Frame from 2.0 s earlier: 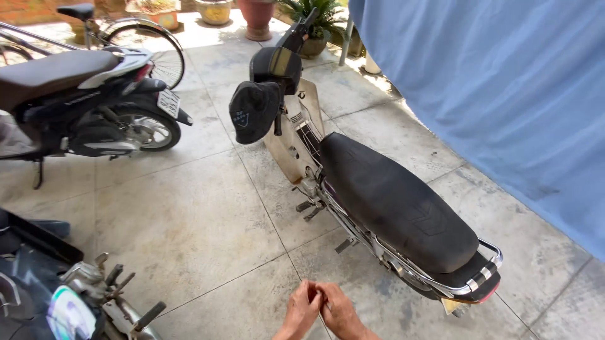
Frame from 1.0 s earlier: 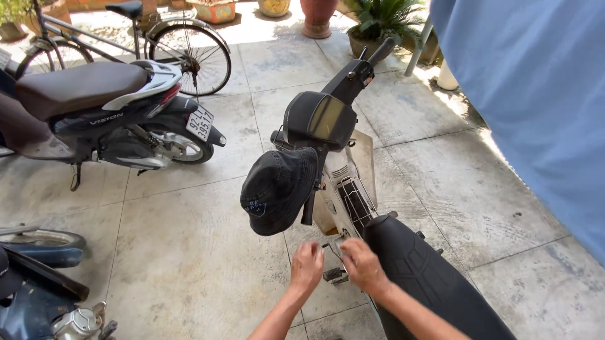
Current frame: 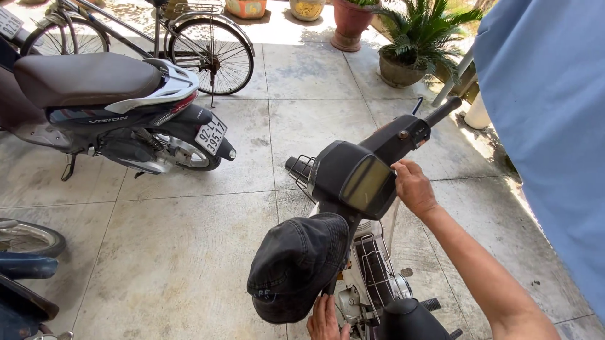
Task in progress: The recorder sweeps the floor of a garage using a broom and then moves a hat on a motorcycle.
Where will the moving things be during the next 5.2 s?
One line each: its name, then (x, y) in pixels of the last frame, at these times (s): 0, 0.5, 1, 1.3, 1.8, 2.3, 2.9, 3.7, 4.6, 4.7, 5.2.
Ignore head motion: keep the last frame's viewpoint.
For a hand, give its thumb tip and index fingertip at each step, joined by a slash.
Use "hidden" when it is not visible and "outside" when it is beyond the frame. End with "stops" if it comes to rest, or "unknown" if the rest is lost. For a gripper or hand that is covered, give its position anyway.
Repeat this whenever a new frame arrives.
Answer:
black and white step-through motorbike: (369, 250) (367, 253) (370, 250) (371, 249) (373, 251) (374, 251) (382, 243) (379, 225) (366, 197) (365, 195) (361, 184)
left hand: (351, 324)/(332, 295) (341, 300)/(324, 279) (342, 295)/(327, 280) (342, 292)/(328, 276) (329, 281)/(320, 263) (312, 259)/(307, 242) (320, 225)/(321, 212) (324, 180)/(325, 169) (319, 143)/(317, 131) (319, 142)/(315, 133) (317, 129)/(312, 123)
right hand: (400, 175)/(395, 165) (398, 160)/(390, 145) (420, 142)/(405, 123) (436, 129)/(423, 108) (465, 141)/(456, 124) (477, 163)/(472, 156) (491, 172)/(486, 169) (484, 151)/(490, 145) (458, 113)/(459, 109) (459, 107)/(457, 106) (447, 82)/(444, 80)

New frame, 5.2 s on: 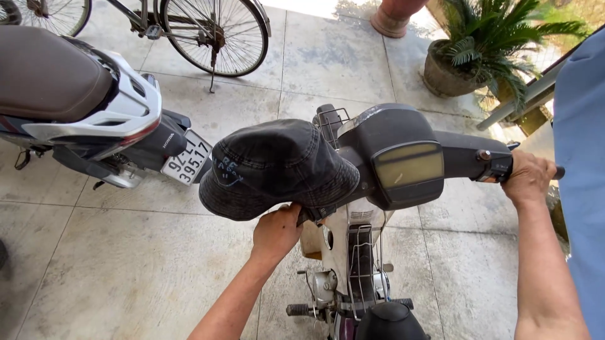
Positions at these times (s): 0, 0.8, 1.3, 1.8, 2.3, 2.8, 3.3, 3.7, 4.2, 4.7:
black and white step-through motorbike: (360, 236) (355, 199) (347, 178) (343, 165) (336, 143) (333, 131) (336, 128) (338, 126) (336, 135) (334, 138)
left hand: (298, 223)/(294, 210) (297, 182)/(291, 177) (295, 160)/(287, 159) (291, 152)/(284, 148) (282, 129)/(277, 124) (277, 117)/(272, 113) (273, 124)/(268, 116) (271, 127)/(267, 122) (275, 127)/(267, 125) (276, 133)/(271, 132)
right hand: (509, 168)/(506, 164) (490, 135)/(489, 132) (475, 117)/(474, 114) (463, 101)/(462, 95) (447, 77)/(445, 74) (437, 67)/(434, 61) (437, 59)/(436, 55) (436, 60)/(433, 54) (426, 71)/(426, 55) (407, 84)/(421, 48)

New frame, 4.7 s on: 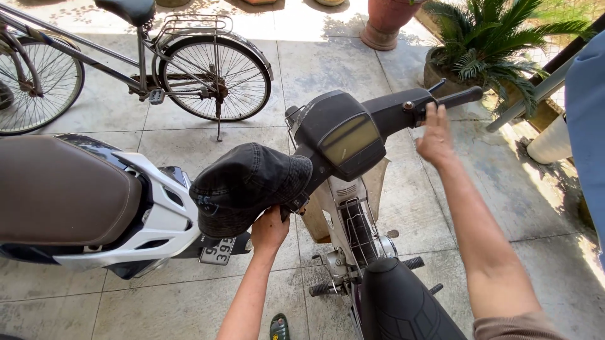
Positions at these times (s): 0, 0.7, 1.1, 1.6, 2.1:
black and white step-through motorbike: (352, 213) (347, 221) (344, 238) stops
left hand: (287, 218)/(280, 215) (299, 238)/(288, 234) (325, 277)/(313, 249) outside outside
right hand: (422, 140)/(433, 103) (330, 288)/(332, 262) (353, 332)/(359, 309) outside outside

